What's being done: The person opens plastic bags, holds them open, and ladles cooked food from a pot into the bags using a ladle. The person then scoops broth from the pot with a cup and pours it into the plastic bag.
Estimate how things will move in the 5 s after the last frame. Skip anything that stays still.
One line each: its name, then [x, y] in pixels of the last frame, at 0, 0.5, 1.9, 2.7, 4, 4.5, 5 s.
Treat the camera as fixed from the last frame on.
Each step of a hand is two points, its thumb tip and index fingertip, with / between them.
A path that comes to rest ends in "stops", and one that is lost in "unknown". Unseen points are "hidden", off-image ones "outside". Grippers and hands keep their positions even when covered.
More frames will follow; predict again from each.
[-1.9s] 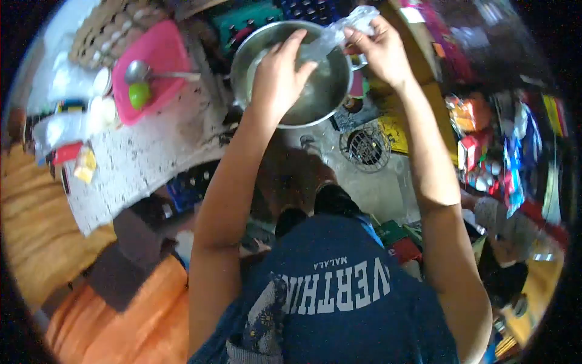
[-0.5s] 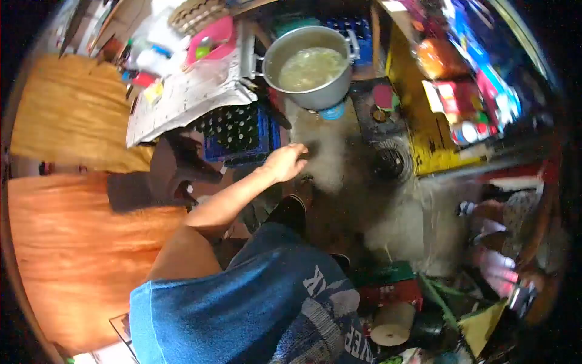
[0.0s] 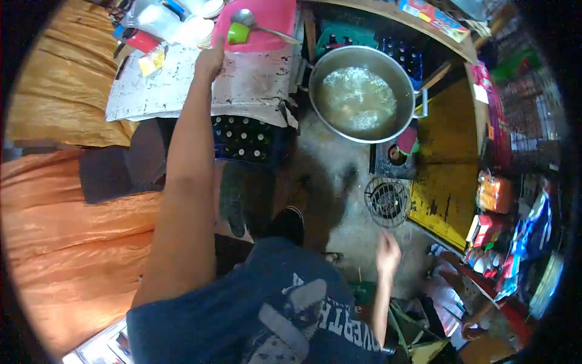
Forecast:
clear plastic bag: [255, 73] [249, 71] hidden outside [190, 23] [213, 48] [229, 50]
left hand: [226, 41]/[222, 57] [238, 66]/[238, 74] unknown
right hand: [383, 244]/[386, 239] [256, 64]/[263, 69] unknown

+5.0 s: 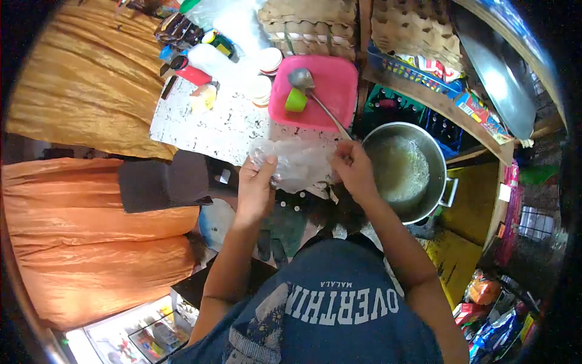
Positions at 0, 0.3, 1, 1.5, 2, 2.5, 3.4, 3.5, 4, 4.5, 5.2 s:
long metal ladle: [320, 104] [320, 104] [320, 104] [320, 104] [320, 104] [320, 104] [436, 184] [433, 190] [410, 189] [405, 194] [425, 191]
clear plastic bag: [293, 162] [280, 159] [289, 176] [291, 179] [291, 193] [289, 196] [296, 209] [305, 211] [326, 220] [317, 218] [317, 219]
left hand: [275, 157]/[277, 148] [260, 152]/[263, 144] [276, 167]/[280, 169] [273, 193]/[269, 190] [254, 184]/[262, 177] [258, 192]/[275, 185] [273, 196]/[287, 192] [283, 197]/[297, 194] [307, 206]/[318, 204] [299, 205]/[311, 202] [299, 204]/[312, 203]
right hand: [326, 160]/[329, 153] [313, 160]/[312, 161] [295, 173]/[294, 169] [314, 171]/[313, 168] [311, 186]/[309, 181] [332, 168]/[332, 160] [441, 224]/[446, 214] [443, 230]/[448, 223] [417, 209]/[418, 204] [407, 212]/[406, 205] [430, 214]/[430, 211]

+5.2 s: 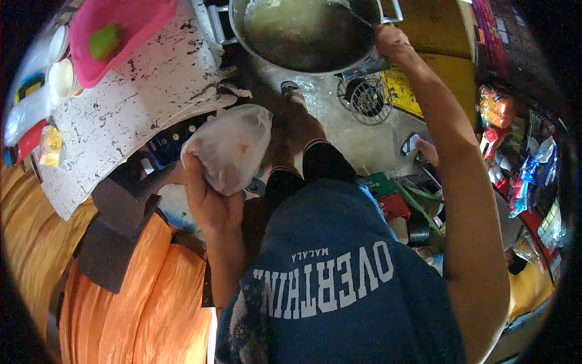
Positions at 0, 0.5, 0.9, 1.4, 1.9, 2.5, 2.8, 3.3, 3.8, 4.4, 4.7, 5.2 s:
long metal ladle: [355, 16] [346, 11] [336, 17] [345, 22] [341, 30] [339, 31] [340, 31] [346, 31] [356, 31] [360, 28] [361, 30] [382, 8]
clear plastic bag: [230, 147] [239, 129] [248, 128] [247, 145] [257, 146] [254, 148] [250, 149] [254, 142] [270, 130] [274, 113] [281, 94] [291, 32]
left hand: [184, 156]/[204, 133] [200, 142]/[216, 121] [207, 144]/[218, 124] [211, 160]/[221, 139] [220, 162]/[230, 138] [218, 161]/[226, 139] [215, 162]/[223, 141] [217, 157]/[227, 133] [222, 142]/[238, 119] [223, 121]/[237, 97] [224, 95]/[236, 72] [252, 18]/[263, 10]
right hand: [382, 37]/[379, 34] [360, 7]/[355, 2] [356, 3]/[356, 2] [370, 9]/[372, 1] [362, 17]/[362, 13] [360, 21]/[363, 18] [363, 23]/[367, 19] [387, 17]/[386, 12] [391, 22]/[392, 18] [399, 24]/[395, 16] [405, 30]/[408, 25] [443, 33]/[442, 32]

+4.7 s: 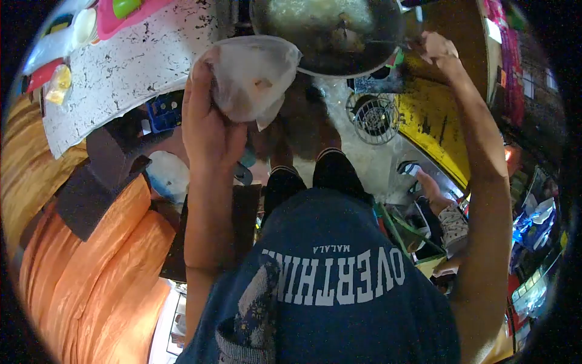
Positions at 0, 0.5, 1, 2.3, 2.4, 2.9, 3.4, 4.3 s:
long metal ladle: [377, 42] [400, 21] [431, 4] [411, 46] [412, 48] [408, 54] [438, 43] [359, 44]
clear plastic bag: [255, 77] [288, 23] [339, 1] [347, 4] [350, 6] [331, 3] outside [264, 113]
left hand: [196, 67]/[218, 49] [252, 3]/outside outside outside outside outside outside [225, 108]/[235, 104]
right hand: [422, 52]/[427, 48] [459, 59]/[458, 59] [496, 107]/[488, 98] [424, 132]/[431, 105] [426, 138]/[433, 113] [430, 148]/[432, 128] [445, 141]/[447, 123] [355, 63]/[356, 61]

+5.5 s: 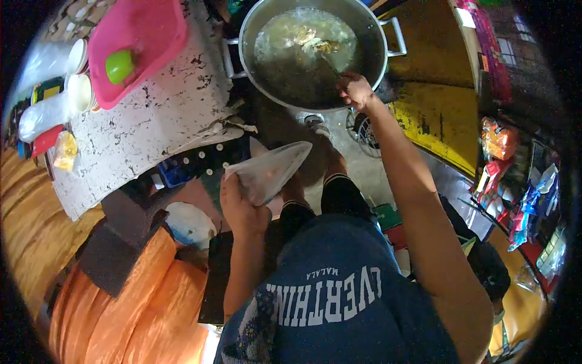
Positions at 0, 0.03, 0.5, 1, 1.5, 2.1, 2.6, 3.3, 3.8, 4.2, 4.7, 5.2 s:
long metal ladle: [327, 63] [329, 62] [337, 57] [337, 68] [336, 66] [328, 62] [331, 49] [334, 73] [334, 73] [332, 70] [330, 83] [332, 81]
clear plastic bag: [268, 171] [269, 171] [269, 172] [267, 175] [258, 181] [255, 178] [256, 179] [256, 183] [258, 182] [257, 184] [258, 186] [275, 175]
left hand: [233, 173]/[240, 167] [233, 174]/[239, 167] [232, 175]/[239, 167] [229, 180]/[238, 168] [225, 188]/[232, 180] [221, 186]/[228, 176] [223, 184]/[230, 176] [224, 189]/[233, 180] [223, 189]/[233, 177] [222, 190]/[232, 178] [225, 191]/[233, 181] [236, 178]/[245, 167]
right hand: [340, 89]/[338, 84] [340, 87]/[338, 82] [346, 84]/[344, 79] [357, 57]/[349, 57] [350, 68]/[356, 65] [359, 61]/[362, 61] [358, 55]/[366, 56] [355, 75]/[359, 74] [365, 71]/[371, 68] [365, 64]/[370, 61] [356, 82]/[358, 78] [373, 87]/[373, 81]

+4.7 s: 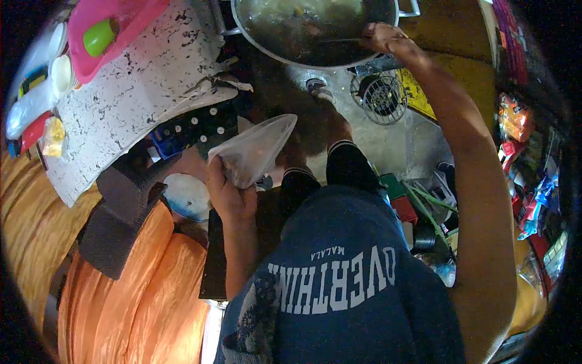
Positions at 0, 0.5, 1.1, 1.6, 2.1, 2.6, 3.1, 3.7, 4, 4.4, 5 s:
long metal ladle: [335, 41] [337, 38] outside [442, 14] [435, 24] [428, 21] [404, 14] [330, 19] [324, 23] [316, 28] [307, 35]
clear plastic bag: [253, 149] [272, 135] [338, 3] outside [355, 6] [349, 6] [294, 15] [282, 132] [272, 143] [269, 135] [270, 132]
left hand: [214, 157]/[225, 145] [225, 140]/[236, 126] outside outside outside outside [262, 3]/[262, 0] [248, 129]/[260, 124] [239, 143]/[251, 138] [245, 138]/[250, 133] [247, 134]/[249, 128]
right hand: [364, 41]/[365, 37] [383, 46]/[383, 41] [506, 44]/[496, 28] [515, 42]/[512, 41] [486, 73]/[478, 61] [477, 107]/[469, 78] [464, 82]/[449, 61] [344, 36]/[344, 36] [346, 24]/[339, 24] [329, 43]/[328, 41] [313, 51]/[309, 43]

